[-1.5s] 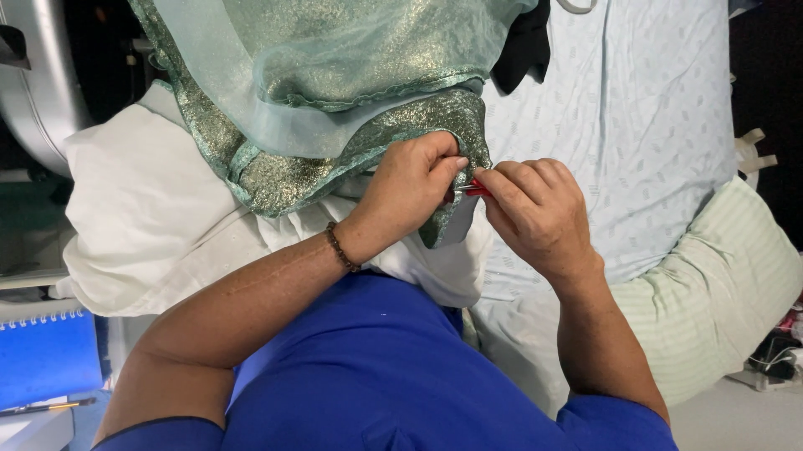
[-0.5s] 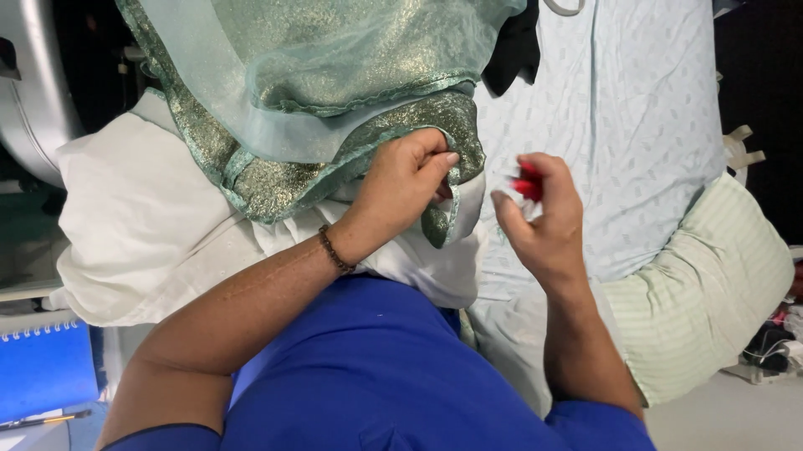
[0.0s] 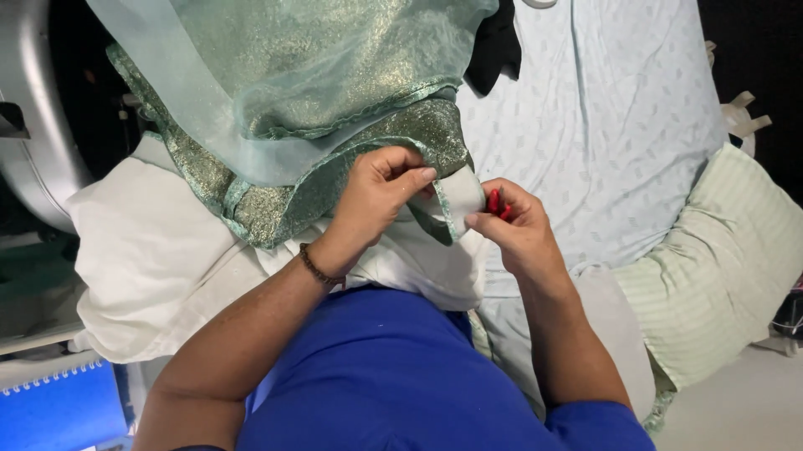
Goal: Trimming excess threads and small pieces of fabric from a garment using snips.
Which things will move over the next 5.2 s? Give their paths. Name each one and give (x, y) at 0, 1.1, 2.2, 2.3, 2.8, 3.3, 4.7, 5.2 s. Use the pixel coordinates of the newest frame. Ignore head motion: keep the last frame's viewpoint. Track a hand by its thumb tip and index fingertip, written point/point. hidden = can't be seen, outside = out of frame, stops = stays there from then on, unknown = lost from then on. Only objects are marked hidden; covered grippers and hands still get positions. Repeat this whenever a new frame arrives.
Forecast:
red thread snips: (498, 204) (469, 181) (461, 187) (459, 188) (500, 173) (484, 215) (489, 184) (472, 186)
left hand: (434, 168)/(431, 173) (443, 162)/(445, 168) (446, 164)/(446, 169) (447, 164)/(447, 169) (441, 164)/(442, 167) (445, 180)/(442, 175) (450, 170)/(454, 176) (450, 173)/(456, 180)
right hand: (462, 218)/(469, 203) (490, 167)/(471, 161) (474, 172)/(465, 169) (475, 171)/(463, 170) (494, 168)/(496, 153) (481, 202)/(466, 188) (501, 179)/(488, 160) (487, 167)/(475, 169)

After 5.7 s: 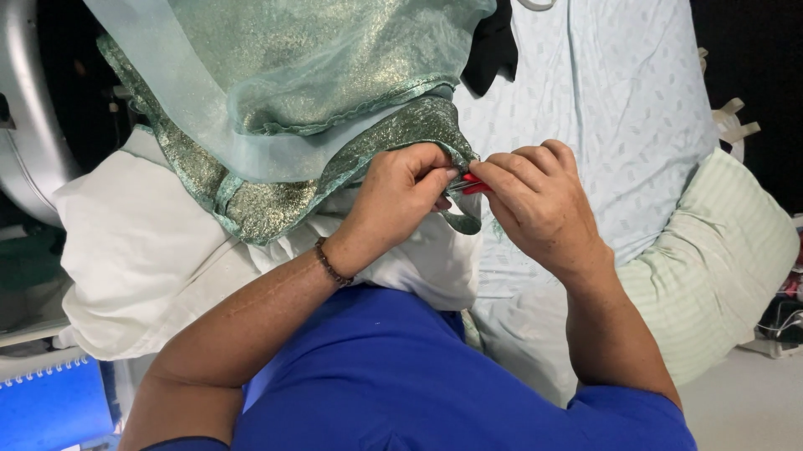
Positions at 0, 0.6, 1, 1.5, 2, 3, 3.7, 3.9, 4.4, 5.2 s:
red thread snips: (473, 184) (463, 189) (511, 200) (483, 221) (493, 227) (489, 217) (486, 179) (477, 182) (471, 184) (462, 190)
left hand: (448, 171)/(454, 178) (447, 172)/(454, 180) (445, 169)/(450, 174) (455, 178)/(457, 178) (428, 157)/(436, 161) (450, 177)/(451, 183) (449, 174)/(450, 183) (451, 174)/(453, 182) (450, 176)/(453, 182) (449, 179)/(449, 189)
right hand: (484, 175)/(472, 165) (480, 173)/(466, 171) (484, 195)/(495, 176) (467, 183)/(463, 183) (476, 189)/(474, 190) (470, 196)/(466, 190) (498, 163)/(484, 157) (491, 168)/(477, 162) (487, 170)/(471, 168) (470, 174)/(465, 176)

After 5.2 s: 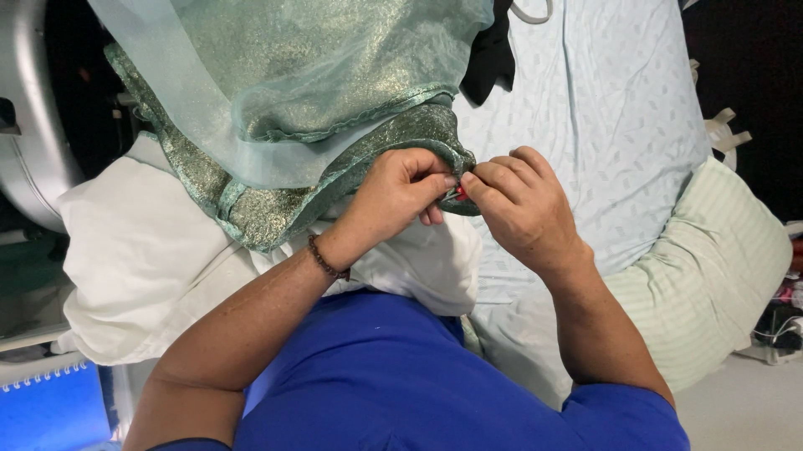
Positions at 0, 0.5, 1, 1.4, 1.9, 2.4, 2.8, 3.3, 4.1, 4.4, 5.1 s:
red thread snips: (462, 193) (473, 220) (483, 216) (485, 221) (486, 179) (472, 183) (469, 188) (457, 190) (504, 206) (532, 184) (526, 209)
left hand: (449, 182)/(449, 192) (444, 180)/(445, 180) (433, 167)/(441, 174) (431, 158)/(440, 164) (440, 165)/(446, 172) (444, 169)/(451, 177) (442, 170)/(451, 177) (442, 171)/(448, 177) (445, 169)/(453, 174) (441, 165)/(450, 168) (440, 163)/(444, 169)
right hand: (469, 177)/(465, 179) (462, 189)/(458, 188) (475, 180)/(466, 183) (473, 190)/(468, 195) (497, 172)/(482, 154) (486, 171)/(470, 168) (476, 178)/(465, 171) (468, 181)/(460, 175) (467, 190)/(464, 188) (494, 179)/(492, 186) (495, 191)/(491, 196)

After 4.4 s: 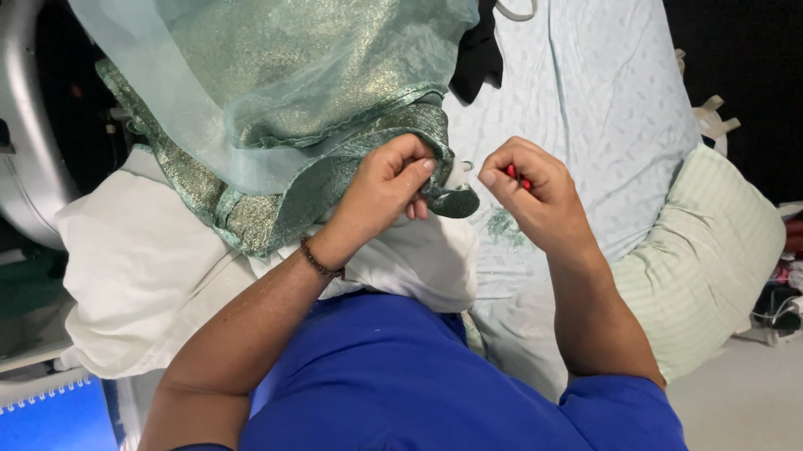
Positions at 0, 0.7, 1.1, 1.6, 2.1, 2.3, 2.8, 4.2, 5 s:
red thread snips: (519, 177) (516, 202) (516, 209) (515, 202) (505, 200) (531, 197) (476, 167) (427, 235) (442, 222)
shimmery green garment: (295, 120) (306, 114) (305, 112) (309, 111) (309, 111) (302, 112) (293, 109) (284, 126) (287, 123)
left hand: (430, 163)/(439, 165) (429, 161)/(433, 167) (426, 155)/(429, 160) (429, 159)/(431, 166) (430, 161)/(432, 168) (423, 155)/(427, 162) (399, 162)/(398, 139) (386, 186)/(375, 203) (363, 156)/(367, 168)
right hand: (482, 173)/(480, 180) (484, 186)/(480, 191) (488, 190)/(486, 185) (490, 182)/(485, 189) (479, 178)/(475, 182) (514, 175)/(516, 184) (450, 156)/(444, 124) (407, 194)/(393, 197) (433, 190)/(416, 194)

